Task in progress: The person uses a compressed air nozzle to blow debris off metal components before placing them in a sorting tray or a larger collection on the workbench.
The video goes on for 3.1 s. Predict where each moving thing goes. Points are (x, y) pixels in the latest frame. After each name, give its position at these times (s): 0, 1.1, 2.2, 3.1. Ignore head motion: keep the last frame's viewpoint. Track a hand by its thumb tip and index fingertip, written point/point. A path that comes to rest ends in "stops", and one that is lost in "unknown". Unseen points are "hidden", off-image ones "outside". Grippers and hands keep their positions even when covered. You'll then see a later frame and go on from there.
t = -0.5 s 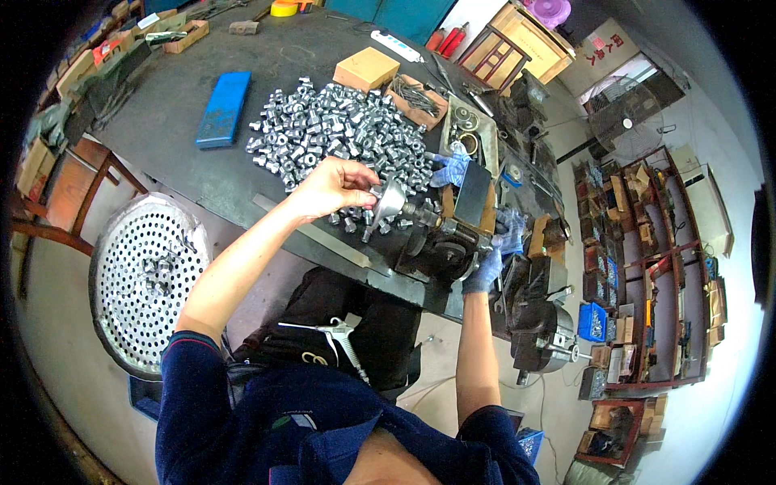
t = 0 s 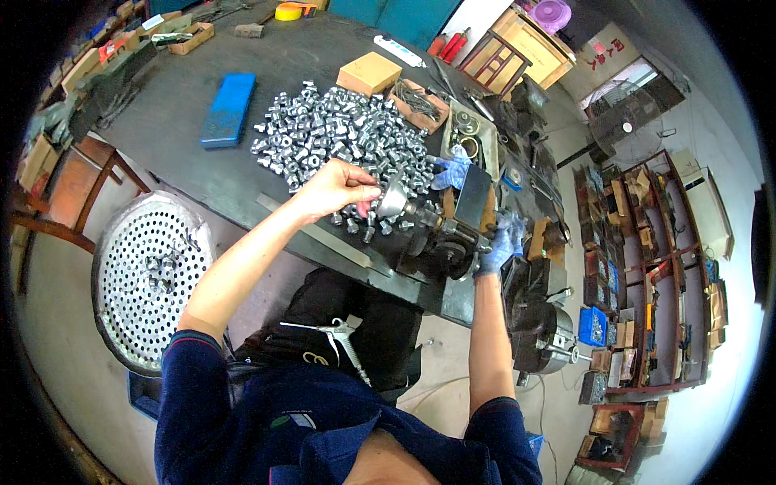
metal hand crank: (486, 242) (498, 243) (493, 270) (493, 264)
left hand: (376, 193)/(377, 192) (167, 234)/(168, 232) (272, 187)/(272, 174) (289, 182)/(287, 179)
right hand: (508, 220)/(504, 217) (539, 238)/(519, 236) (531, 287)/(510, 287) (511, 282)/(493, 284)

